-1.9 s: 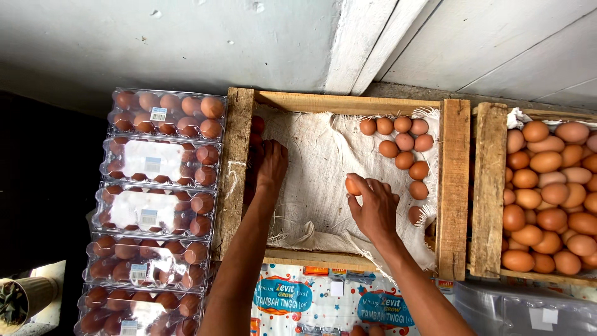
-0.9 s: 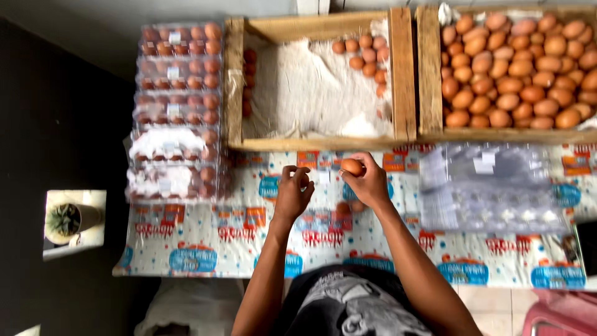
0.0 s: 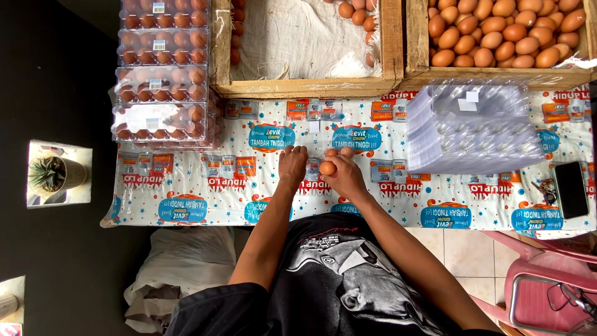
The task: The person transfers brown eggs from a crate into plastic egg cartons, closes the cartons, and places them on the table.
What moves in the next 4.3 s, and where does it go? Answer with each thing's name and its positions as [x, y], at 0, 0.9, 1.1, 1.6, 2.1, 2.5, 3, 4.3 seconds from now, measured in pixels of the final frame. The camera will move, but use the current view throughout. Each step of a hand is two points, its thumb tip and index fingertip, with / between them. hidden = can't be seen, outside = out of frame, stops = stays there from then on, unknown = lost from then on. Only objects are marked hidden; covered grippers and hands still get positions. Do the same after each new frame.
brown egg: [327, 168] [315, 159] [316, 156] stops
brown egg: outside outside outside outside outside outside outside [315, 168]
brown egg: [240, 2] [240, 2] [240, 2] [240, 2] [240, 2] hidden hidden [288, 151]
left hand: [302, 163]/[304, 156] [296, 162]/[296, 148] [295, 139]/[293, 125] [292, 56]/[290, 47] [275, 7]/outside [254, 0]/outside [268, 8]/outside [286, 159]/[291, 150]
right hand: [324, 177]/[325, 158] [320, 160]/[313, 151] [315, 155]/[314, 142] [324, 29]/[326, 17] outside outside [311, 10]/outside [315, 177]/[310, 160]

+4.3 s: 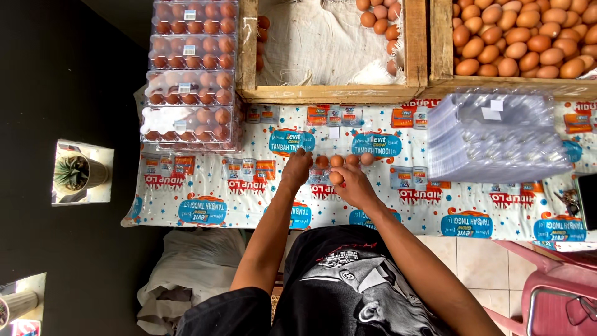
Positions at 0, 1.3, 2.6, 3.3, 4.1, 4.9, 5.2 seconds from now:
brown egg: [336, 177] [308, 177] hidden hidden [309, 175] stops
brown egg: [363, 4] [363, 4] hidden outside [342, 72] [353, 166] [347, 172]
brown egg: [263, 22] [263, 22] [263, 22] [281, 44] [311, 79] hidden hidden
left hand: [305, 168]/[310, 159] [301, 167]/[298, 169] [304, 40]/[303, 36] [272, 17]/[273, 17] [315, 79]/[315, 73] [321, 179]/[324, 168] [321, 181]/[326, 170]
right hand: [336, 187]/[331, 169] [313, 175]/[315, 173] outside [348, 1]/outside [335, 72]/[336, 65] [350, 173]/[352, 156] [345, 181]/[344, 164]

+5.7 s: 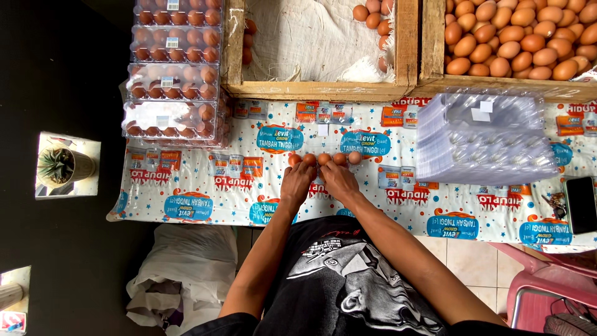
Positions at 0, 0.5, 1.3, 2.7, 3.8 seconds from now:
brown egg: [360, 12] [360, 12] [360, 12] [341, 37] [362, 167]
left hand: [305, 181]/[311, 172] [313, 169]/[309, 171] [306, 73]/[308, 67] [286, 39]/[287, 25] [339, 170]/[341, 165]
right hand: [326, 180]/[323, 171] [323, 171]/[325, 159] [347, 37]/[348, 22] [336, 46]/[335, 28] [358, 174]/[358, 158]

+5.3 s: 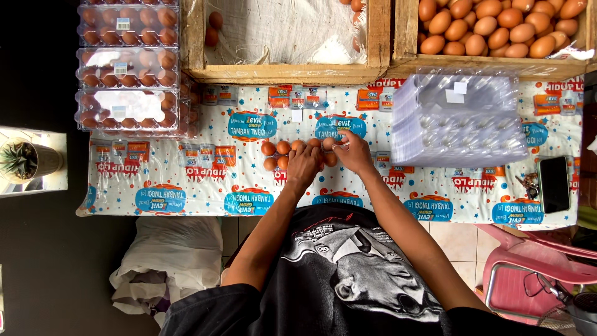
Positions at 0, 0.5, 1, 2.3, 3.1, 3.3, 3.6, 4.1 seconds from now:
left hand: [320, 167]/[317, 154] [302, 144]/[289, 148] [250, 142]/[259, 140] [322, 163]/[310, 165] [308, 164]/[296, 163] [308, 163]/[297, 160] [296, 165]/[288, 166] [291, 161]/[278, 163]
right hand: [334, 148]/[338, 133] [329, 128]/[340, 115] [349, 131]/[336, 140] [343, 182]/[336, 157] [325, 189]/[320, 167] [322, 189]/[319, 166] [313, 185]/[307, 167] [309, 191]/[303, 168]

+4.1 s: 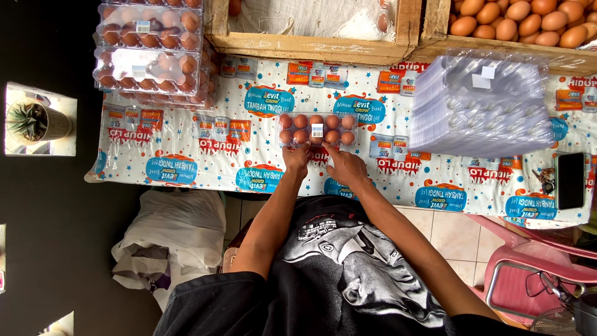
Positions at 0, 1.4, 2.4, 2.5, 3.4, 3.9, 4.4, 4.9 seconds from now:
clear plastic egg carton: [317, 130] [318, 131] [319, 129] [317, 128] [178, 133] [167, 123] [167, 126] [173, 119]
brown egg: [316, 121] [316, 121] [316, 121] [314, 121] [174, 126] [163, 117] [164, 118] hidden
brown egg: [300, 121] [300, 121] [300, 121] [299, 120] [160, 125] [149, 116] [150, 117] hidden
brown egg: [286, 136] [286, 136] [285, 133] [284, 133] [187, 130] [130, 128] [131, 130] hidden
brown egg: [285, 121] [285, 121] [285, 119] [284, 119] [143, 124] [133, 115] [133, 115] hidden
brown egg: [300, 136] [300, 136] [301, 135] [300, 135] [158, 139] [147, 129] [148, 130] hidden
brown egg: [347, 138] [347, 138] [349, 138] [348, 137] [209, 143] [198, 135] [198, 137] hidden
brown egg: [332, 137] [332, 137] [332, 137] [331, 136] [191, 142] [181, 133] [181, 134] hidden
left hand: [310, 139]/[296, 140] [279, 130]/[276, 126] [288, 126]/[274, 120] [286, 127]/[274, 120] [134, 127]/[128, 124] [121, 119]/[117, 118] [142, 127]/[115, 127] [299, 159]/[303, 147]
right hand: [328, 169]/[324, 145] [299, 161]/[291, 141] [337, 131]/[351, 113] [339, 130]/[351, 112] [204, 138]/[217, 124] [191, 130]/[205, 117] [193, 139]/[202, 117] [339, 137]/[334, 128]

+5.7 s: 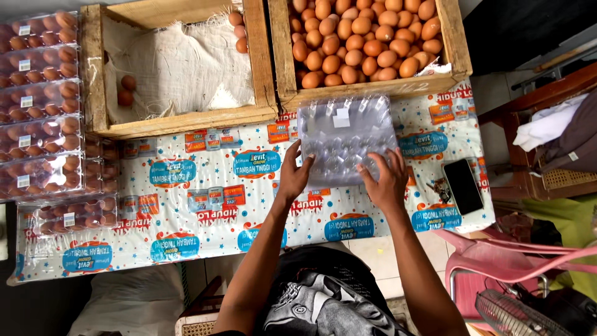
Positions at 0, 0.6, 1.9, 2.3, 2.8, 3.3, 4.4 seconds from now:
clear plastic egg carton: [347, 140] [343, 137] [215, 186] [206, 182] stops
brown egg: [242, 45] [242, 45] [242, 45] [242, 45] [242, 45] hidden [207, 139]
brown egg: [129, 83] [129, 83] [129, 83] [129, 83] [129, 83] hidden [173, 163]
left hand: [313, 156]/[300, 140] [304, 120]/[302, 117] [181, 200]/[172, 184] [169, 191]/[163, 176] [152, 141]/[152, 136] [136, 85]/[126, 66] [181, 165]/[177, 156]
right hand: [359, 166]/[369, 155] [376, 140]/[388, 131] [227, 198]/[236, 172] [211, 184]/[221, 167] [206, 74]/[204, 61] [244, 56]/[245, 53] [200, 146]/[202, 130]

